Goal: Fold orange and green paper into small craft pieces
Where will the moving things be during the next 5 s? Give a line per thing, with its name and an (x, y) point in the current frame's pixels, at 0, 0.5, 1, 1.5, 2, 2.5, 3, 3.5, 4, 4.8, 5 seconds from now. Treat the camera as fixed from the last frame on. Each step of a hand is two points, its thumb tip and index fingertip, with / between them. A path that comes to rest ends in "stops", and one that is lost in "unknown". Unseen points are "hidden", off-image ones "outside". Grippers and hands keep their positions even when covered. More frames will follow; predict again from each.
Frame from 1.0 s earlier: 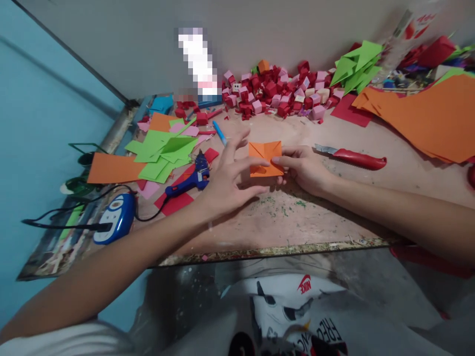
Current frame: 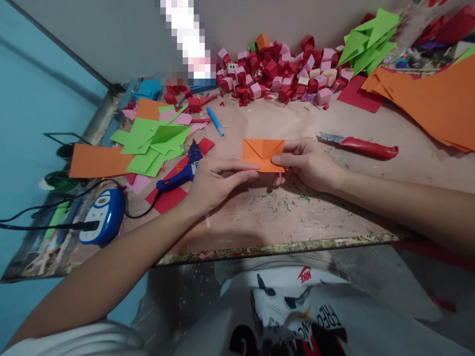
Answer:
folded orange paper: (263, 155) (255, 147) (256, 145) (256, 149) (256, 148) (261, 150) (262, 157) (258, 156) (252, 152) stops
left hand: (259, 174)/(260, 172) (254, 165)/(253, 161) (254, 162)/(249, 168) (255, 159)/(246, 167) (254, 160)/(236, 161) (260, 166)/(247, 155) (256, 169)/(253, 164) (253, 162)/(252, 164) (252, 157)/(249, 169) (253, 154)/(252, 162) (254, 155)/(253, 161)
right hand: (265, 160)/(272, 163) (263, 165)/(263, 158) (264, 158)/(270, 163) (264, 156)/(270, 163) (265, 156)/(282, 139) (260, 158)/(266, 163) (257, 169)/(264, 175) (253, 175)/(259, 172) (257, 165)/(266, 160) (260, 159)/(273, 160) (261, 160)/(272, 153)

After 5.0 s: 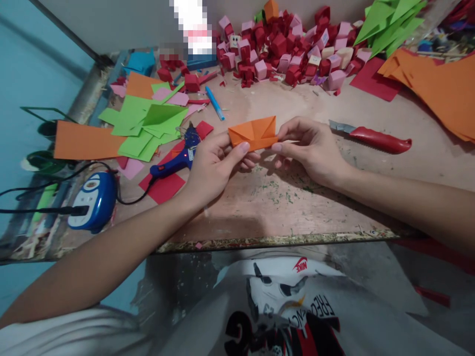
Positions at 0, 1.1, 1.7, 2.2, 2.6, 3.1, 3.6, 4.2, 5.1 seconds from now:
folded orange paper: (253, 133) (267, 144) (266, 150) (264, 147) (261, 145) (260, 139) (267, 147) (264, 152) (259, 152)
left hand: (257, 140)/(256, 148) (266, 153)/(262, 159) (264, 162)/(262, 170) (265, 159)/(260, 167) (266, 155)/(261, 160) (264, 151)/(255, 164) (268, 161)/(262, 169) (268, 165)/(263, 171) (264, 158)/(257, 157)
right hand: (265, 146)/(277, 140) (258, 159)/(267, 165) (258, 166)/(265, 174) (259, 162)/(264, 171) (258, 157)/(266, 167) (259, 153)/(274, 165) (257, 162)/(267, 168) (257, 166)/(270, 175) (260, 146)/(267, 162)

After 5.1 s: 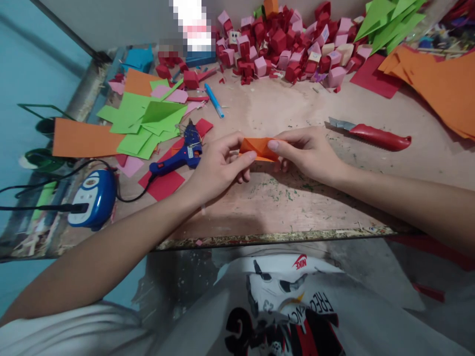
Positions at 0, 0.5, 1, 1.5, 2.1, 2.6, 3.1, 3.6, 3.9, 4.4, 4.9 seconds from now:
left hand: (264, 155)/(256, 155) (267, 165)/(258, 151) (263, 149)/(257, 146) (258, 148)/(257, 143) (259, 146)/(258, 140) (259, 149)/(256, 135) (263, 152)/(255, 143) (257, 146)/(252, 144) (262, 148)/(256, 145) (260, 148)/(255, 142) (260, 147)/(255, 139)
right hand: (260, 144)/(267, 160) (266, 124)/(278, 149) (261, 147)/(270, 154) (264, 152)/(264, 153) (265, 153)/(260, 143) (262, 147)/(265, 149) (261, 149)/(262, 153) (267, 142)/(267, 147) (264, 145)/(266, 152) (268, 137)/(270, 146) (265, 149)/(265, 138)

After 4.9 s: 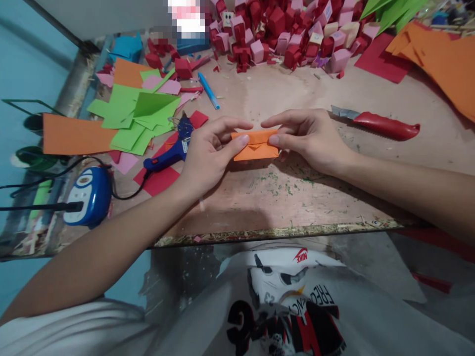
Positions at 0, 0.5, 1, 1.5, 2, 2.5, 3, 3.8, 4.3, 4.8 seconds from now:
folded orange paper: (256, 144) (256, 147) (257, 145) (257, 156) (259, 146) (257, 154) (256, 162) (263, 159) (262, 163) (262, 163)
left hand: (258, 138)/(253, 131) (259, 140)/(252, 128) (258, 141)/(251, 127) (261, 146)/(253, 123) (262, 143)/(258, 146) (263, 143)/(262, 147) (266, 149)/(264, 156) (273, 147)/(272, 150) (269, 150)/(267, 156) (271, 145)/(262, 157)
right hand: (263, 141)/(263, 130) (263, 138)/(262, 126) (262, 135)/(262, 124) (251, 160)/(261, 161) (257, 150)/(262, 149) (255, 160)/(261, 160) (253, 153)/(265, 154) (260, 149)/(269, 149) (259, 160)/(267, 162) (258, 164)/(268, 172)

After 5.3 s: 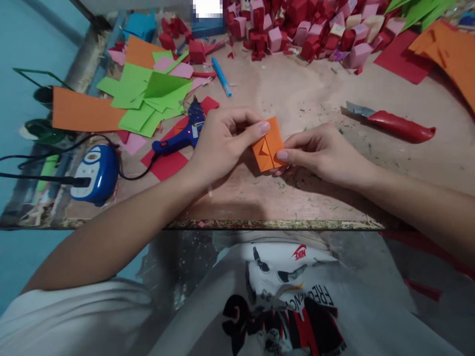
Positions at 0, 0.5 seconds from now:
left hand: (275, 123)/(266, 137) (268, 117)/(259, 134)

